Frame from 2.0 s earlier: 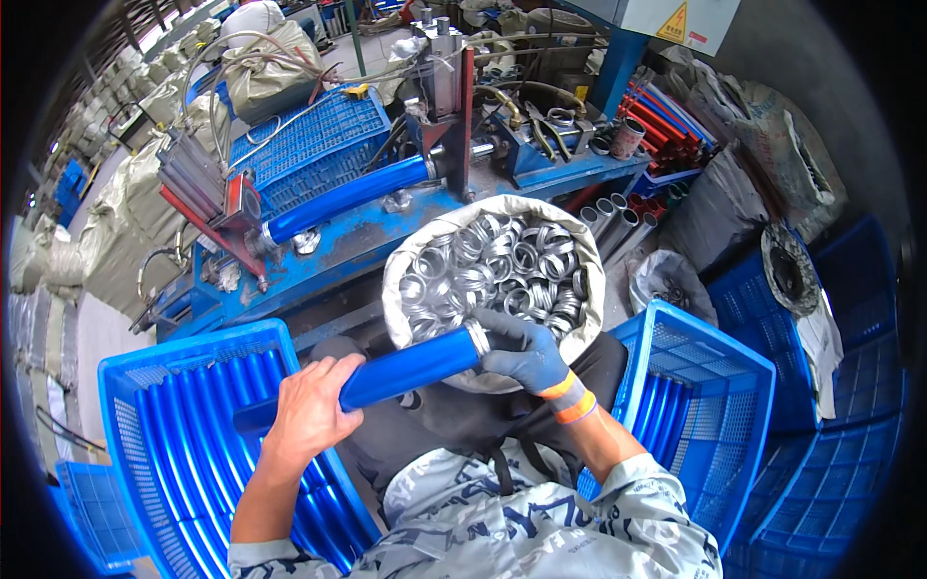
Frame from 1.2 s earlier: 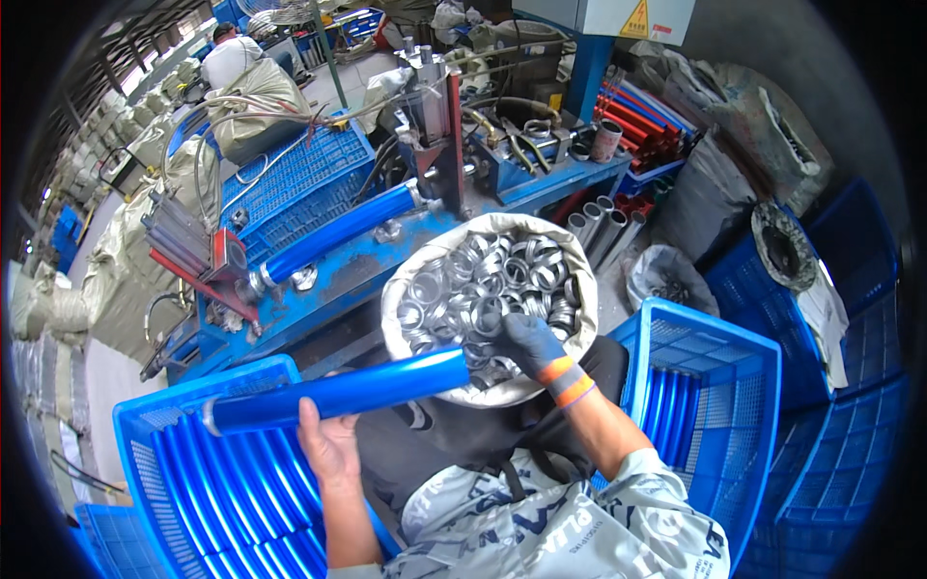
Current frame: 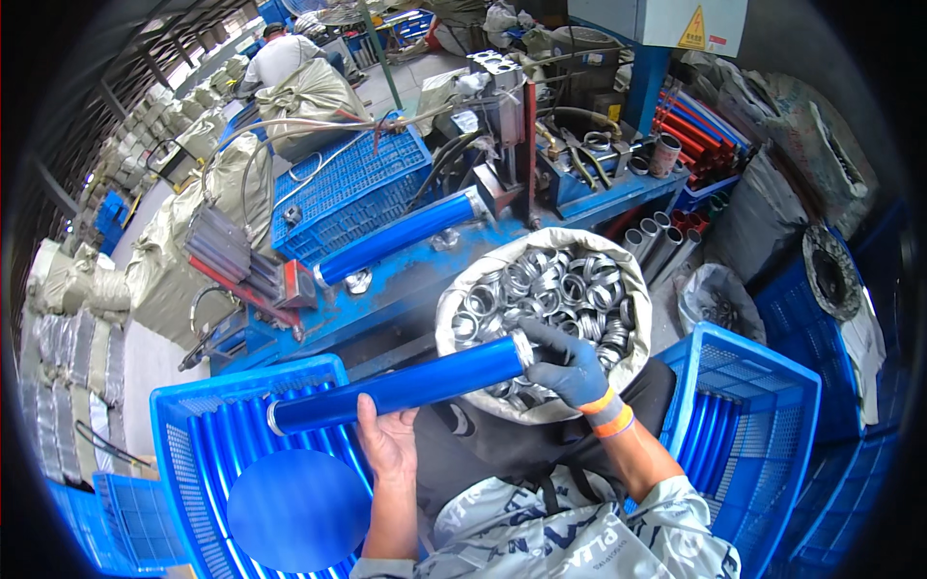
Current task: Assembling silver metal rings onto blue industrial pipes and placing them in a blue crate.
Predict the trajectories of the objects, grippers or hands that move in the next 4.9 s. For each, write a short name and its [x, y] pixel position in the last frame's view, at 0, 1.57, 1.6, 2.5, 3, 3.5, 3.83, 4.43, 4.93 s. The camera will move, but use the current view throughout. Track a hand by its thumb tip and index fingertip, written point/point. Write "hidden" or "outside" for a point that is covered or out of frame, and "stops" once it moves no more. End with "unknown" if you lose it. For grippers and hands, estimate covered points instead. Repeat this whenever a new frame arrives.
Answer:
blue pipe with silver end rings: [398, 234] [732, 211] [742, 226] [706, 494] [644, 541] [661, 532] hidden hidden hidden
blue pipe: [398, 388] [370, 242] [380, 240] [355, 218] [370, 227] stops
blue pipe: hidden hidden hidden hidden hidden hidden hidden [231, 453] [243, 352]
silver metal ring: [275, 418] [286, 284] [295, 281] hidden hidden hidden [288, 272] stops
silver metal ring: [521, 350] [451, 198] [460, 198] hidden hidden hidden [432, 195] stops
left hand: [362, 400]/[375, 376] [386, 237]/[388, 245] [387, 236]/[391, 245] [344, 237]/[356, 246] [306, 312]/[297, 308] [299, 437]/[273, 440] [349, 443]/[325, 445] [257, 460]/[235, 472] [264, 403]/[238, 387]
right hand: [528, 375]/[525, 325] [686, 326]/[684, 290] [699, 339]/[693, 304] [680, 533]/[699, 528] [624, 568]/[646, 567] [699, 498]/[697, 493] [641, 348]/[632, 329] [572, 325]/[559, 304] [512, 345]/[475, 331]

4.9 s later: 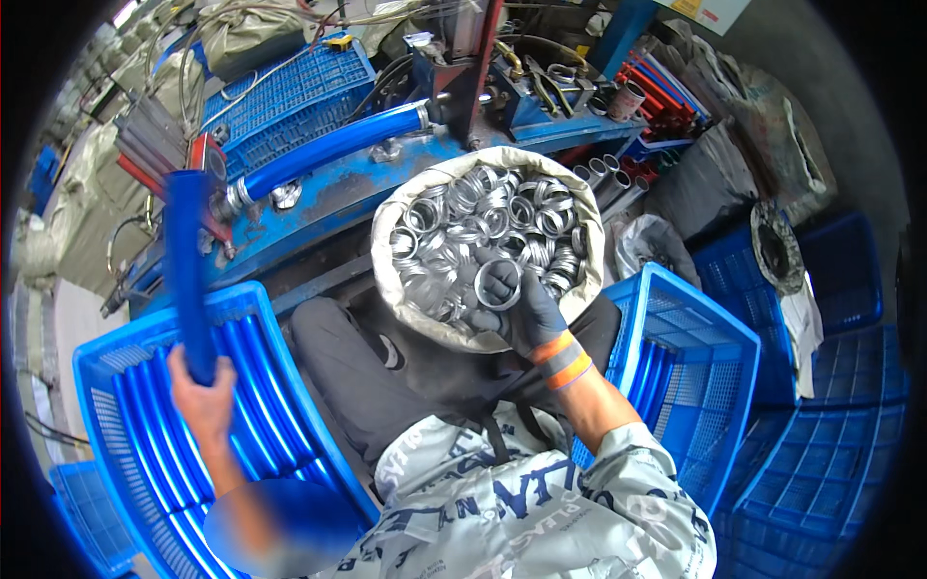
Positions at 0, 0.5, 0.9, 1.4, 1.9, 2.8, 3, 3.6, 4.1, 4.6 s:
blue pipe: [333, 145] [333, 145] [333, 145] [333, 145] [333, 145] [333, 145] [333, 145] [450, 9] [715, 237] [681, 461]
blue pipe: [191, 297] [399, 337] [404, 340] [354, 323] [312, 335] [297, 299] [266, 301] [348, 169] [334, 144] [344, 150]
silver metal ring: [242, 193] [242, 193] [242, 193] [242, 193] [242, 193] [242, 193] [242, 193] outside [734, 115] [705, 427]
silver metal ring: [424, 114] [424, 114] [424, 114] [424, 114] [424, 114] [424, 114] [424, 114] [581, 252] [670, 359] hidden
silver metal ring: [497, 284] [535, 291] [523, 299] [451, 252] [167, 358] [182, 337] [162, 355] [218, 198] [240, 184] hidden
silver metal ring: hidden hidden hidden hidden [487, 253] [415, 236] [361, 234] [470, 145] [423, 115] hidden
left hand: [220, 359]/[187, 344] [324, 385]/[328, 335] [333, 388]/[337, 340] [321, 380]/[300, 342] [293, 352]/[296, 319] [262, 329]/[277, 299] [225, 333]/[247, 302] [326, 187]/[335, 188] [330, 138]/[335, 158] [323, 148]/[334, 149]
right hand: [539, 269]/[478, 256] [518, 332]/[522, 245] [516, 345]/[503, 272] [488, 267]/[475, 224] [502, 255]/[486, 262] [427, 270]/[405, 221] [363, 143]/[362, 121] [546, 131]/[562, 59] [690, 324]/[718, 296] [652, 498]/[672, 488]

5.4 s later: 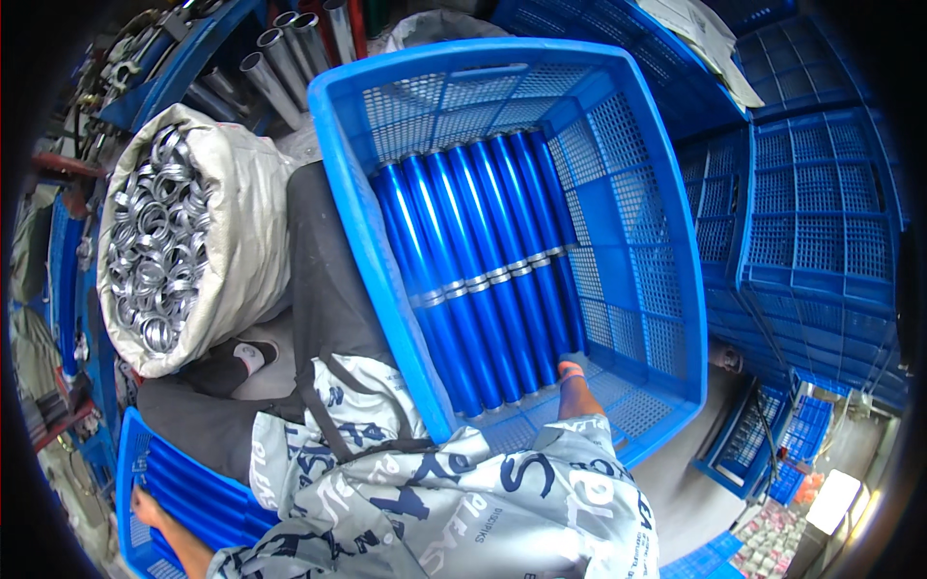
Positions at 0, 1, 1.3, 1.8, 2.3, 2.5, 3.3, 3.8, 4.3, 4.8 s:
blue pipe: hidden [195, 537] [160, 514] [121, 423] [123, 419] [79, 439] [108, 410] [108, 414] [102, 432] [98, 366]
silver metal ring: hidden hidden hidden [111, 316] [125, 303] hidden [106, 495] [101, 496] [112, 509] [98, 455]
silver metal ring: hidden hidden hidden hidden hidden hidden [101, 319] [91, 330] hidden [58, 305]
left hand: [134, 427]/[136, 434] [206, 522]/[215, 546] [190, 515]/[192, 530] [144, 459]/[119, 435] [149, 454]/[121, 428] [116, 459]/[105, 438] [110, 428]/[113, 401] [111, 425]/[114, 400] [108, 458]/[108, 424] [93, 376]/[107, 362]
right hand: [586, 358]/[599, 357] [213, 240]/[197, 223] [224, 244]/[224, 232] [126, 331]/[116, 295] [132, 299]/[121, 264] [154, 224]/[170, 203] [145, 318]/[137, 289] [140, 337]/[125, 283] [71, 289]/[68, 264] unknown

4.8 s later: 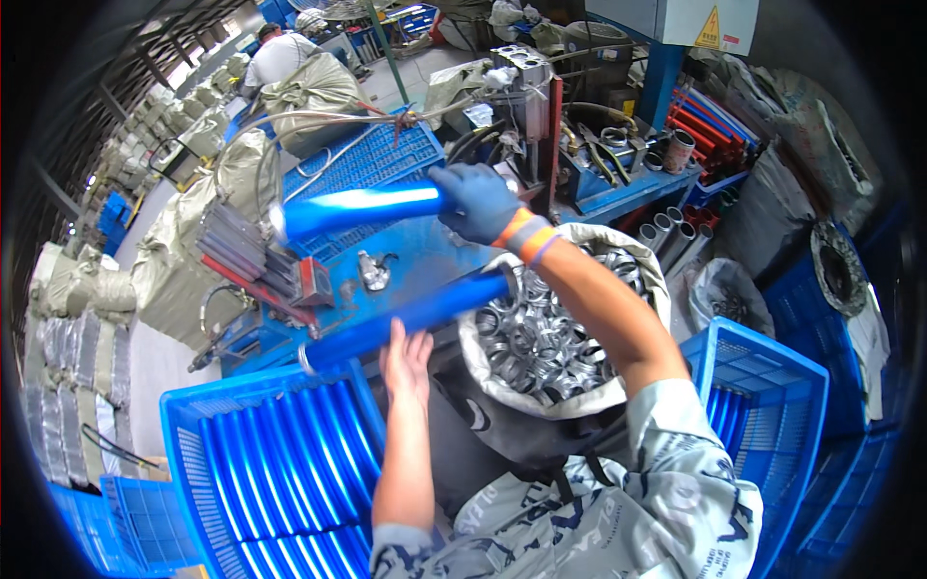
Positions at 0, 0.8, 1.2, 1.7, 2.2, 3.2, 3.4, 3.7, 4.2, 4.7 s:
blue pipe: [380, 207] [779, 508] [708, 535] [676, 543] hidden hidden hidden hidden hidden hidden
blue pipe: [408, 318] [439, 249] [411, 209] stops
blue pipe: hidden hidden hidden hidden hidden [258, 435] [233, 402] [394, 344] [459, 371] [466, 379]
silver metal ring: [278, 221] [805, 461] [725, 499] [695, 501] hidden hidden hidden hidden hidden hidden
silver metal ring: [307, 358] [362, 289] hidden hidden hidden [329, 250] stops
silver metal ring: [508, 281] [513, 213] hidden hidden hidden [494, 178] stops
left hand: [398, 321]/[401, 317] [424, 229]/[429, 239] [355, 271]/[354, 272] [331, 283]/[330, 286] [330, 432]/[303, 436] [285, 448]/[264, 453] [255, 428]/[228, 427] [378, 388]/[358, 346] [437, 408]/[427, 369] [437, 401]/[440, 362]
right hand: [457, 212]/[444, 173] [735, 544]/[756, 534] [686, 571]/[706, 567] [654, 569]/[668, 571] [729, 432]/[732, 421] [586, 412]/[582, 395] [562, 382]/[567, 351] [604, 323]/[591, 326] [613, 325]/[587, 326] [576, 381]/[586, 310]

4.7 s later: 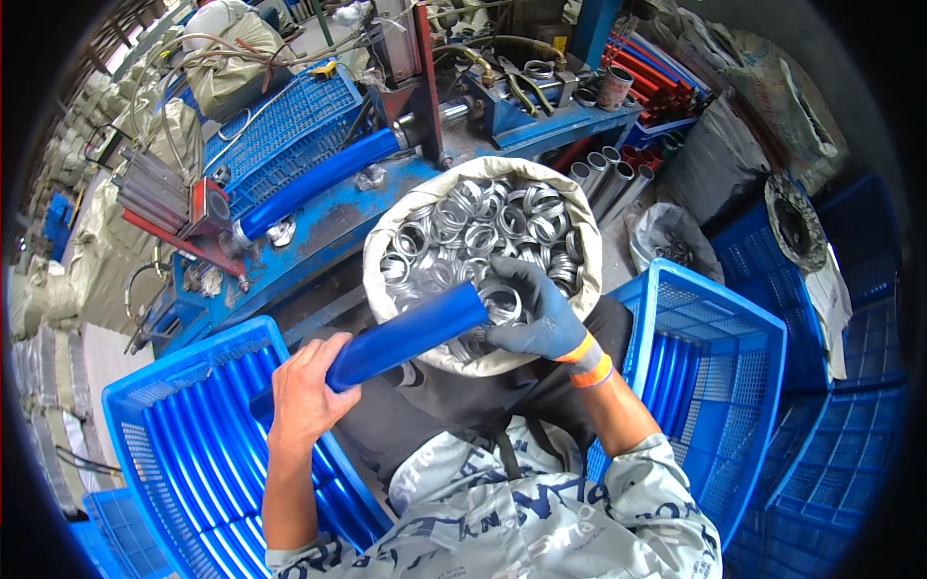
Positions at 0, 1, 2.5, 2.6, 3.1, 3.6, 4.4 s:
blue pipe: [317, 178] [317, 178] [317, 178] [325, 182] [579, 30] [766, 242] [667, 484]
blue pipe: [377, 352] [254, 344] [268, 352] [270, 345] [304, 191] [299, 187] [309, 162]
silver metal ring: [240, 232] [240, 232] [240, 232] [252, 227] outside [798, 103] [681, 443]
silver metal ring: [500, 304] [127, 264] [203, 420] [204, 415] [208, 256] [220, 248] hidden
silver metal ring: hidden hidden [346, 282] [354, 272] [412, 135] [388, 138] hidden
left hand: [353, 379]/[348, 338] [319, 377]/[289, 333] [237, 385]/[259, 352] [242, 374]/[263, 344] [291, 197]/[299, 195] [295, 181]/[309, 190] [266, 201]/[269, 206]
right hand: [490, 342]/[495, 266] [490, 310]/[484, 263] [334, 190]/[331, 158] [353, 161]/[345, 144] [540, 182]/[565, 106] [733, 334]/[762, 307] [654, 520]/[670, 519]

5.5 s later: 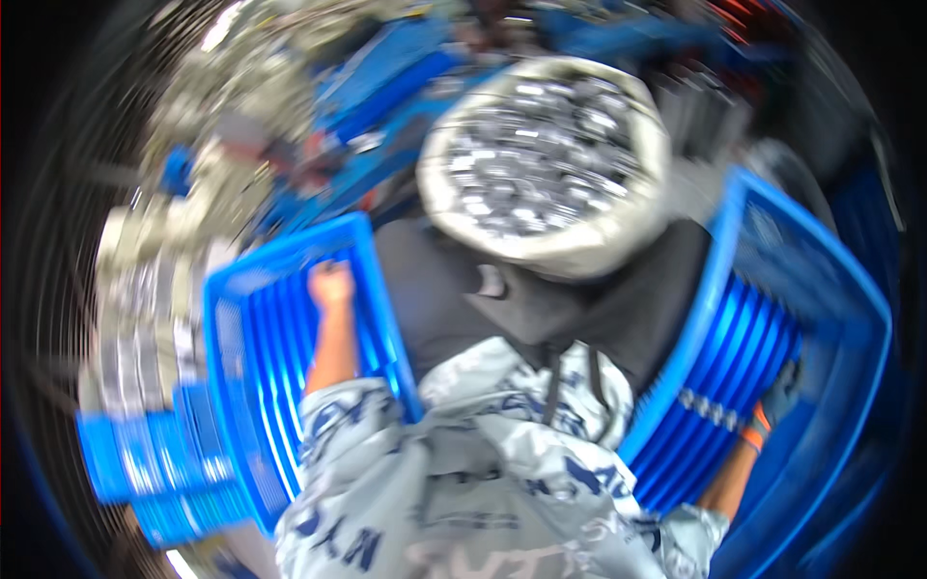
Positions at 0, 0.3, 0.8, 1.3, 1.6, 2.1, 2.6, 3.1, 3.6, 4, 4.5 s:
blue pipe: [388, 96] [388, 96] [388, 96] [388, 96] [388, 96] [388, 96] [388, 96] [388, 96] [388, 96] [388, 96] [370, 75]
blue pipe: hidden hidden [312, 317] [311, 215] [382, 216] [383, 226] [389, 219] [342, 215] [355, 214] [324, 214] [330, 214]
silver metal ring: hidden hidden hidden [527, 163] [490, 150] [477, 164] [491, 154] [236, 240] [250, 246] [246, 257] [256, 268]
silver metal ring: hidden hidden hidden [544, 187] [533, 195] [514, 196] [531, 190] [483, 155] [473, 167] [415, 164] [417, 151]
left hand: [313, 262]/[304, 264] [370, 300]/[353, 294] [333, 328]/[310, 336] [308, 264]/[286, 240] [354, 257]/[349, 207] [344, 264]/[349, 212] [360, 255]/[355, 205] [320, 221]/[336, 202] [340, 220]/[357, 205] [298, 227]/[325, 209] [313, 221]/[337, 214]
right hand: [776, 352]/[783, 345] [605, 195]/[594, 160] [506, 194]/[482, 156] [526, 176]/[528, 173] [494, 177]/[491, 158] [471, 189]/[489, 129] [492, 168]/[497, 142] [490, 160]/[480, 158] [464, 192]/[478, 149] [453, 134]/[465, 104] [392, 54]/[374, 35]

